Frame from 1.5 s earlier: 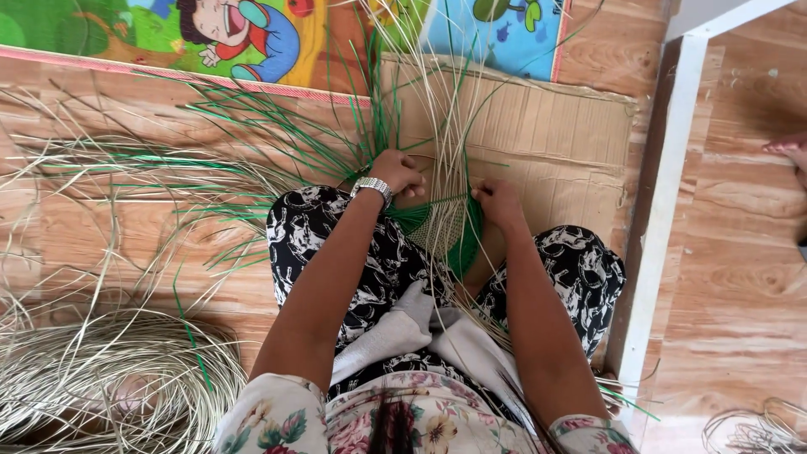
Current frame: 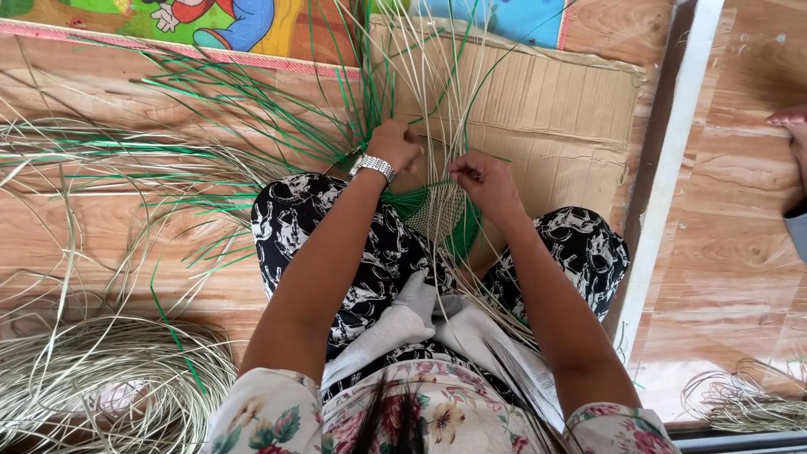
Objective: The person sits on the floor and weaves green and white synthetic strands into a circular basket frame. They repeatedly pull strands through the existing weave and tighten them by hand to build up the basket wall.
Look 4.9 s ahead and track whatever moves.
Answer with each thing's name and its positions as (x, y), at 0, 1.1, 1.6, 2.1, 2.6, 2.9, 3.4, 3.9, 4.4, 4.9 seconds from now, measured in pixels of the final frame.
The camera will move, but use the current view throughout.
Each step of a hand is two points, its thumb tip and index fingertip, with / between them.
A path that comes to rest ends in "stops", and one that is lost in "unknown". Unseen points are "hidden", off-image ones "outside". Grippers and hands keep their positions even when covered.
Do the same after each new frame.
green and white woven basket on a round frame: (431, 204) (432, 203) (436, 204) (432, 206) (434, 215) (424, 206) (420, 202) (418, 203) (419, 204) (414, 212)
left hand: (419, 151)/(418, 144) (407, 175)/(408, 183) (410, 176)/(410, 182) (412, 180)/(409, 182) (421, 192)/(413, 190) (422, 188)/(406, 191) (248, 196)/(252, 201) (255, 266)/(260, 266) (394, 138)/(397, 132) (415, 156)/(422, 156)
right hand: (453, 172)/(452, 166) (468, 174)/(474, 170) (451, 177)/(453, 171) (432, 180)/(440, 178) (440, 176)/(441, 181) (440, 176)/(439, 185) (433, 183)/(434, 185) (431, 180)/(432, 185) (424, 183)/(428, 180) (423, 179)/(421, 172)

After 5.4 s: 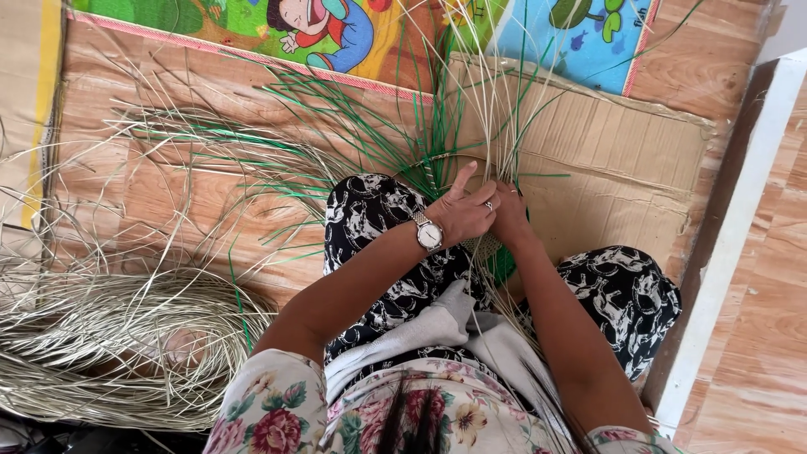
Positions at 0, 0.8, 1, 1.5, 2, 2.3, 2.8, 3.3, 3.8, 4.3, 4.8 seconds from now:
green and white woven basket on a round frame: (477, 242) (484, 223) (485, 219) (483, 220) (484, 219) (481, 220) (473, 220) (484, 219) (479, 225) (475, 227) (482, 222)
left hand: (487, 204)/(490, 207) (485, 189)/(485, 178) (481, 179)/(481, 180) (457, 116)/(448, 118) (474, 184)/(475, 178) (467, 175)/(463, 183) (476, 188)/(476, 185) (483, 197)/(483, 186) (480, 193)/(487, 174) (476, 191)/(487, 180) (476, 185)/(473, 184)
right hand: (481, 205)/(486, 198) (515, 188)/(514, 182) (542, 185)/(543, 180) (500, 196)/(498, 189) (480, 173)/(481, 170) (487, 171)/(490, 164) (466, 216)/(467, 214) (466, 236)/(460, 231) (492, 198)/(492, 195) (484, 218)/(486, 222) (490, 161)/(497, 160)

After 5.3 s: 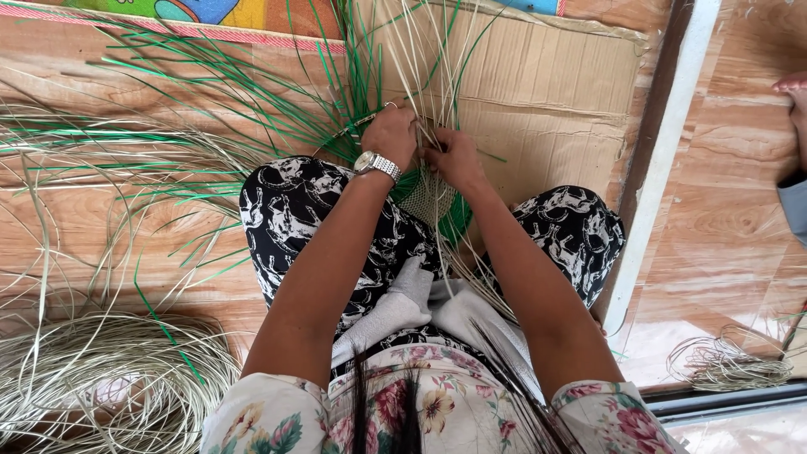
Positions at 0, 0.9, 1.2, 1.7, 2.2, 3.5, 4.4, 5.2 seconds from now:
green and white woven basket on a round frame: (424, 192) (424, 193) (439, 171) (420, 187) (438, 183) (440, 184) (427, 188) (432, 187)
left hand: (415, 122)/(413, 127) (408, 110)/(413, 114) (427, 147)/(421, 146) (426, 155)/(419, 154) (422, 152)/(416, 152) (427, 155)/(416, 158) (431, 154)/(418, 155) (423, 151)/(414, 157)
right hand: (425, 152)/(423, 146) (424, 145)/(426, 143) (403, 192)/(402, 188) (432, 178)/(435, 183) (443, 109)/(452, 111) (443, 115)/(448, 115) (440, 174)/(442, 181) (438, 150)/(444, 151)

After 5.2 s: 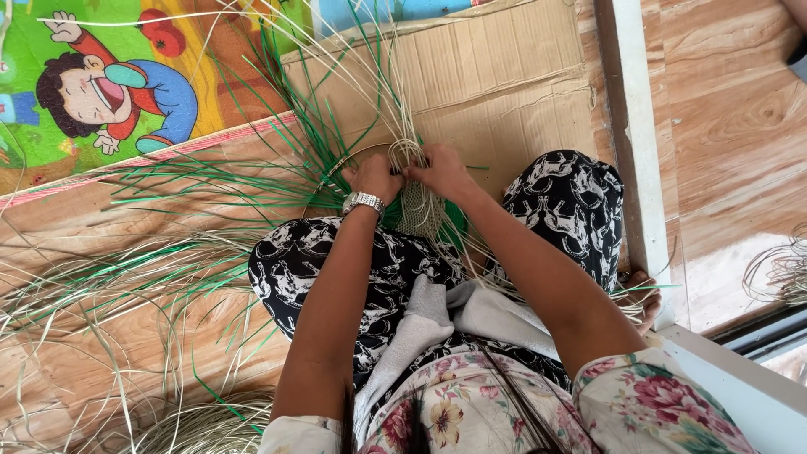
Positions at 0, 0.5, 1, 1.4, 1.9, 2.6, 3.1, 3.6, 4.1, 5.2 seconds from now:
left hand: (396, 175)/(390, 183) (408, 168)/(397, 182) (406, 171)/(398, 182) (406, 174)/(398, 182) (396, 168)/(391, 180) (407, 171)/(395, 183) (403, 172)/(391, 181) (404, 173)/(400, 180) (409, 178)/(402, 183) (374, 151)/(393, 143)
right hand: (407, 169)/(415, 168) (418, 189)/(430, 192) (431, 173)/(433, 173) (408, 181)/(426, 190) (403, 156)/(408, 149) (424, 181)/(430, 185) (400, 141)/(408, 137) (412, 169)/(419, 168) (426, 178)/(430, 183) (408, 222)/(408, 196)

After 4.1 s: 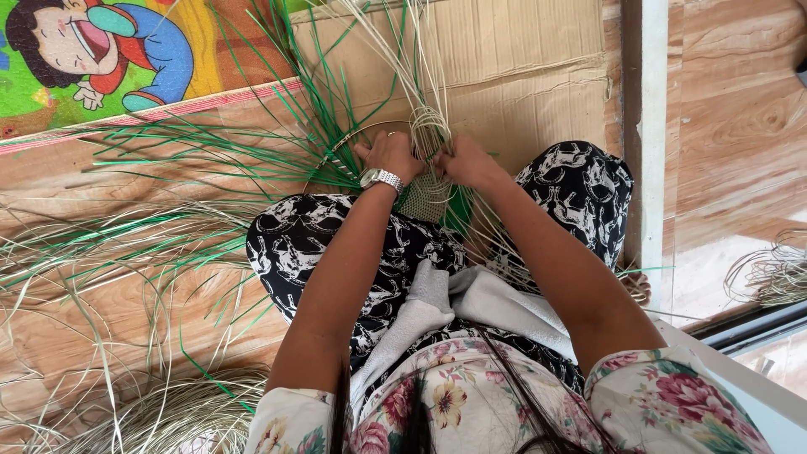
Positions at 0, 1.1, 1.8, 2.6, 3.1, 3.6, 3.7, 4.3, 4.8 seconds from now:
green and white woven basket on a round frame: (419, 192) (415, 185) (440, 180) (436, 184) (425, 197) (421, 191) (421, 191) (427, 182) (424, 181)
left hand: (417, 160)/(409, 164) (381, 128)/(401, 121) (340, 129)/(336, 113) (412, 163)/(420, 143) (422, 155)/(427, 153) (424, 155)/(427, 155) (425, 157)/(428, 157) (421, 160)/(423, 165) (419, 149)/(418, 152)
right hand: (435, 160)/(438, 166) (422, 206)/(422, 177) (464, 246)/(466, 248) (667, 404)/(683, 441) (431, 161)/(428, 155) (443, 164)/(442, 162) (442, 160)/(442, 160) (409, 108)/(417, 110) (411, 148)/(416, 148)

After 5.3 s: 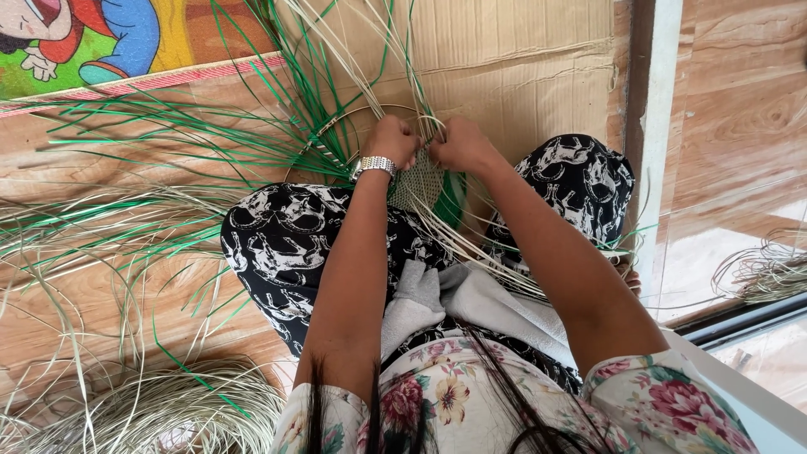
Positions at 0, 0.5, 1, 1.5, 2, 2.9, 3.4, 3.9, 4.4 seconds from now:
right hand: (430, 146)/(437, 156) (414, 117)/(423, 110) (412, 127)/(420, 122) (430, 155)/(436, 161) (417, 103)/(420, 99) (426, 160)/(429, 163) (432, 147)/(438, 151) (434, 138)/(434, 133) (438, 127)/(430, 125)

